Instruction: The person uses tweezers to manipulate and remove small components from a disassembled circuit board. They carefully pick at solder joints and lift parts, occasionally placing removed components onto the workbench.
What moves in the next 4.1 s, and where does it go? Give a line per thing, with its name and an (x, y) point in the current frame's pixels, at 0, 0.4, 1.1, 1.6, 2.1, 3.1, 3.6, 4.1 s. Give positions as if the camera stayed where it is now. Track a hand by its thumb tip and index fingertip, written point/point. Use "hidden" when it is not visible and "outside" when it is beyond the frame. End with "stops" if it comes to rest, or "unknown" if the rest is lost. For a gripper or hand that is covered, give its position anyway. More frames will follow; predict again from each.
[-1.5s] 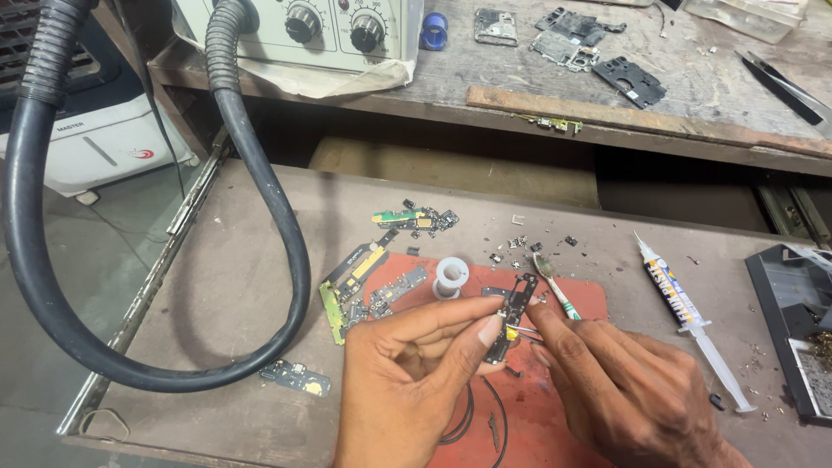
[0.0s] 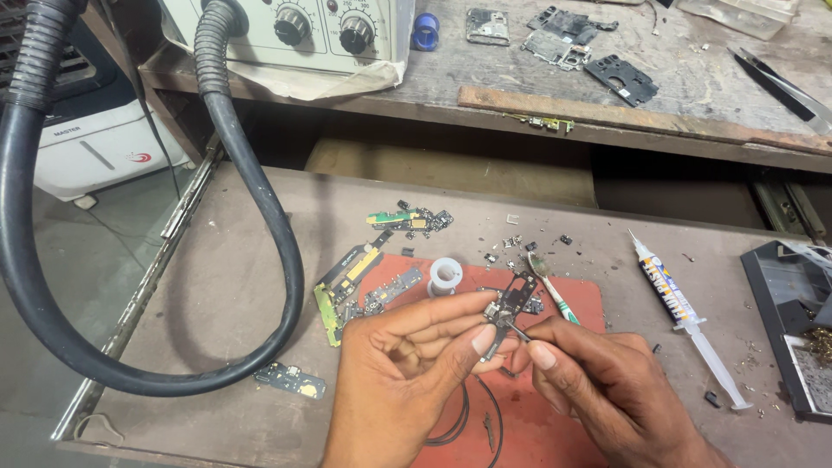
small black circuit board: (508, 312) (505, 313) (497, 304) (501, 294) (501, 298) (493, 303) stops
fine-tipped metal tweezers: (524, 337) (520, 335) (532, 324) (524, 312) (518, 318) (515, 330) stops
left hand: (487, 339)/(491, 299) (484, 338)/(489, 297) (477, 329)/(485, 285) (489, 323)/(494, 276) (487, 321)/(490, 290) (492, 340)/(478, 289) (484, 337)/(479, 292) (486, 345)/(487, 296)
right hand: (544, 352)/(521, 363) (529, 351)/(512, 339) (544, 349)/(543, 318) (549, 344)/(534, 306) (540, 344)/(526, 310) (520, 353)/(517, 312) (527, 346)/(525, 311) (523, 347)/(521, 316)

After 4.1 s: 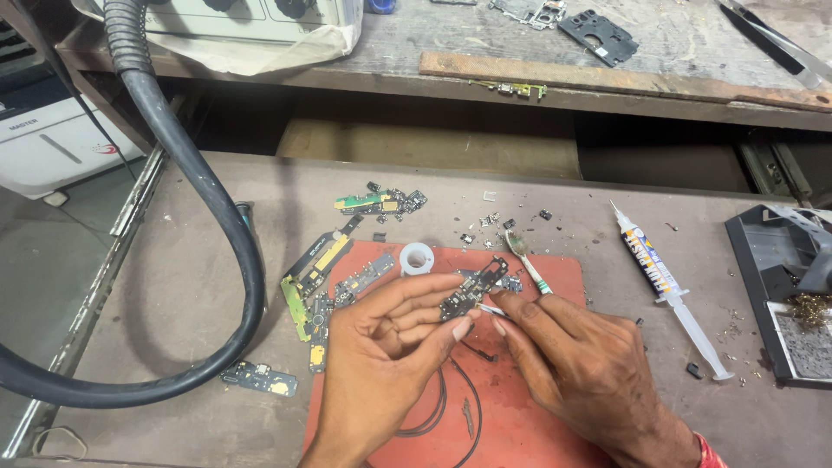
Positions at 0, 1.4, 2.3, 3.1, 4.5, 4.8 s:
small black circuit board: (473, 289) (481, 294) (494, 313) (482, 328) (487, 318) (486, 319)
fine-tipped metal tweezers: (497, 311) (533, 323) (553, 326) (534, 337) (551, 341) (550, 341)
tiny metal shield with yellow sticker: (474, 313) (515, 377) stops
left hand: (462, 330)/(461, 278) (462, 332)/(460, 288) (468, 342)/(473, 299) (477, 365)/(472, 313) (460, 334)/(464, 291) (463, 338)/(463, 287)
right hand: (502, 328)/(498, 296) (506, 328)/(537, 325) (523, 322)/(535, 290) (510, 335)/(507, 298) (516, 334)/(538, 317) (514, 337)/(535, 319)

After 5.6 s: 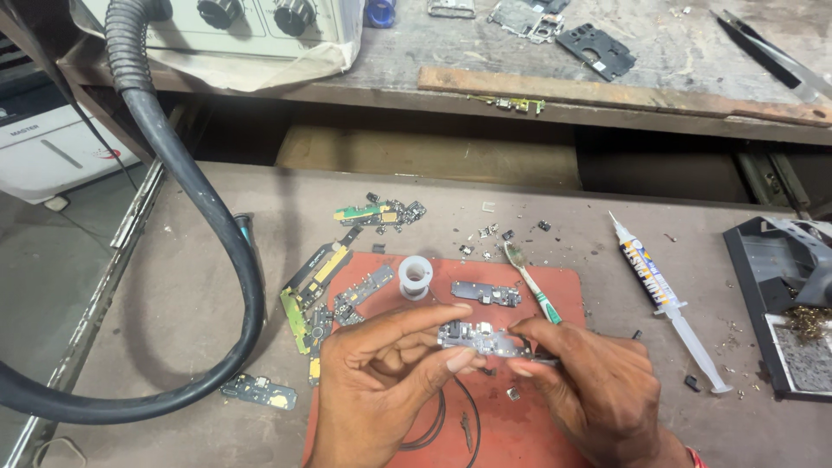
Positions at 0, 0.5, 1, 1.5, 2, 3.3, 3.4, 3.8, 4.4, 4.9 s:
small black circuit board: (482, 341) (482, 343) (483, 339) (488, 341) (490, 339) (490, 332) (483, 319) (471, 306) stops
fine-tipped metal tweezers: (541, 360) (543, 372) (546, 369) (548, 363) (550, 360) (556, 354) (556, 357) (505, 354) (505, 341) (507, 342)
left hand: (460, 357)/(462, 309) (459, 358)/(462, 310) (458, 352)/(450, 304) (458, 362)/(451, 314) (459, 365)/(453, 314) (446, 346)/(450, 331) (449, 348)/(449, 335) (445, 345)/(437, 333) (455, 353)/(443, 339) (456, 355)/(443, 343)
right hand: (510, 359)/(526, 331) (507, 367)/(527, 333) (507, 360)/(528, 327) (512, 356)/(531, 321) (515, 352)/(535, 316) (518, 353)/(537, 302) (515, 352)/(546, 301) (504, 371)/(501, 327) (506, 353)/(513, 315) (506, 352)/(515, 317)

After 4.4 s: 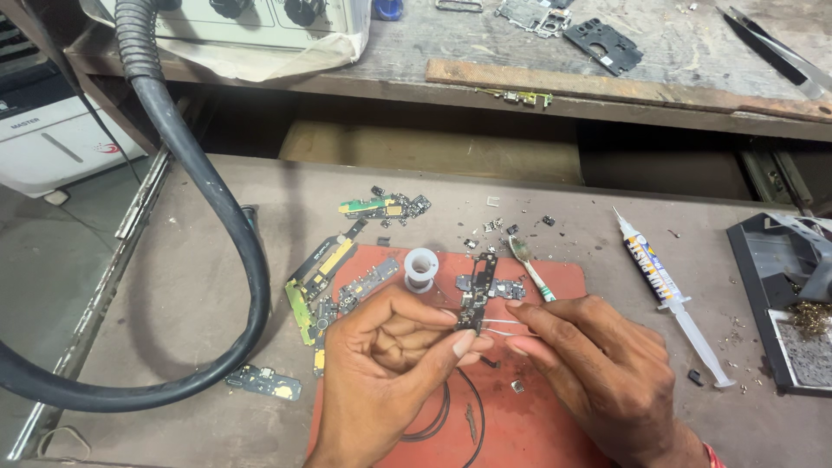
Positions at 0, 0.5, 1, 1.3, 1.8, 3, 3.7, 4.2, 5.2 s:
right hand: (512, 341)/(520, 303) (511, 340)/(521, 305) (513, 340)/(527, 311) (516, 341)/(532, 315) (518, 340)/(530, 311) (506, 347)/(522, 329) (514, 342)/(527, 310) (502, 359)/(518, 302) (528, 340)/(511, 317)

